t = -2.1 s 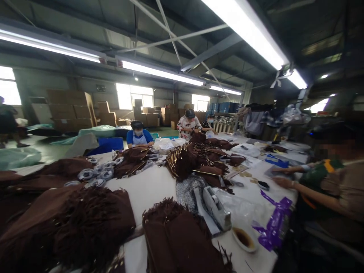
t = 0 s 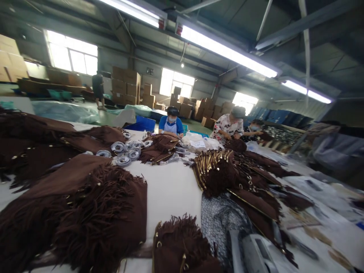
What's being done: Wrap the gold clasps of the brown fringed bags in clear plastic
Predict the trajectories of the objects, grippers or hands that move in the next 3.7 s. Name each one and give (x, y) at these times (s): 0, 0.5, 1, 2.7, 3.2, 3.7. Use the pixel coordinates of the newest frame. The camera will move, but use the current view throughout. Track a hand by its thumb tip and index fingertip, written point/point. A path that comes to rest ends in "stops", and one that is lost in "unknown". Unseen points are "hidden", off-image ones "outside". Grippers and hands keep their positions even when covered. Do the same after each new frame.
brown fringed bag: (182, 249) (182, 249) outside (178, 254) (175, 238) (172, 235)

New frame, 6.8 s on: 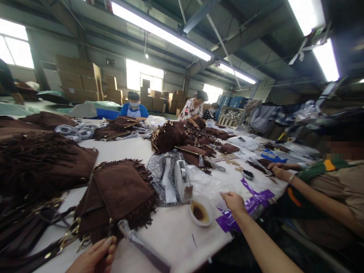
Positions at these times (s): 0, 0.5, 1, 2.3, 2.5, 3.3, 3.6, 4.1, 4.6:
small clear plastic piece: hidden (215, 191) (212, 204) (138, 248) (143, 253) outside outside outside outside
right hand: (222, 192)/(223, 198) (221, 184)/(220, 189) (216, 201)/(214, 206) (139, 236)/(137, 235) (141, 236)/(146, 243) (141, 266)/outside (139, 266)/outside (133, 257)/(139, 267) (126, 269)/outside

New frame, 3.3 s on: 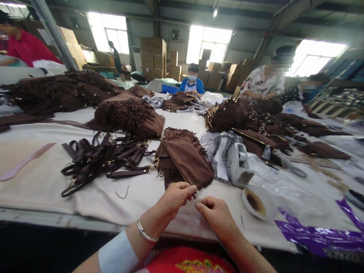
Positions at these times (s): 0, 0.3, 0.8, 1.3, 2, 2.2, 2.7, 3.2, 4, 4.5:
small clear plastic piece: (196, 214) (195, 220) (197, 210) (191, 220) (177, 204) (175, 203) (178, 193) (182, 192) (173, 202) (175, 198)
left hand: (197, 187)/(193, 195) (196, 189)/(192, 199) (192, 188)/(192, 199) (188, 202)/(184, 211) (179, 198)/(176, 207) (178, 196)/(174, 202) (179, 192)/(177, 196) (184, 190)/(182, 196) (182, 194)/(178, 200) (186, 190)/(182, 195)
right hand: (198, 204)/(200, 212) (197, 204)/(199, 212) (194, 196)/(196, 205) (188, 200)/(191, 211) (178, 198)/(181, 205) (178, 201)/(178, 205) (185, 200)/(181, 188) (195, 198)/(189, 194) (186, 193)/(180, 186) (190, 192)/(182, 184)

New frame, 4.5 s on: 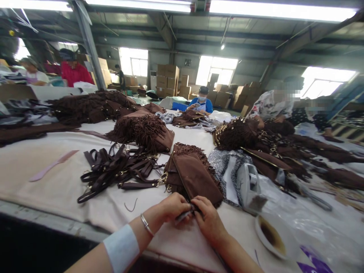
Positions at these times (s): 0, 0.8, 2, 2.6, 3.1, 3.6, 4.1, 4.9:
small clear plastic piece: (184, 215) hidden (187, 208) hidden hidden (189, 205) (188, 205) (188, 215)
strip of clear tape: hidden hidden hidden hidden hidden (258, 187) (256, 194) (191, 215)
right hand: (199, 211)/(191, 201) (199, 211)/(193, 205) (195, 210)/(192, 214) (190, 212)/(188, 210) (251, 185)/(246, 184) (260, 188)/(262, 191) (263, 196)/(261, 199) (196, 215)/(197, 225)

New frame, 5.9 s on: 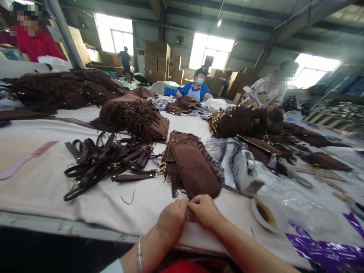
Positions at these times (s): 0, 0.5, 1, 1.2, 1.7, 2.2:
brown fringed bag: (193, 167) (197, 169) (197, 170) (197, 170) (198, 170) (201, 169)
left hand: (179, 209)/(184, 211) (187, 206)/(185, 216) (187, 210)/(187, 215) (185, 210)/(183, 217) (186, 210)/(181, 218) (193, 209)/(190, 225)
right hand: (192, 207)/(190, 214) (194, 210)/(195, 206) (191, 212)/(194, 210) (197, 212)/(198, 208) (187, 208)/(190, 213) (195, 210)/(191, 196)

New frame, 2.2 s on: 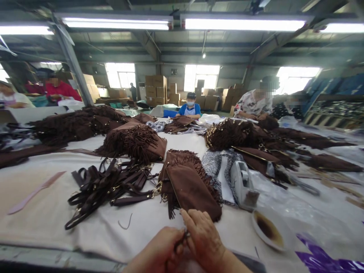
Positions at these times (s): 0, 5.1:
brown fringed bag: (192, 186) (182, 170)
brown wrist strap with gold clasp: (133, 199) (179, 212)
left hand: (186, 229)/(184, 248) (179, 218)/(177, 211)
right hand: (189, 229)/(183, 214) (240, 249)/(238, 243)

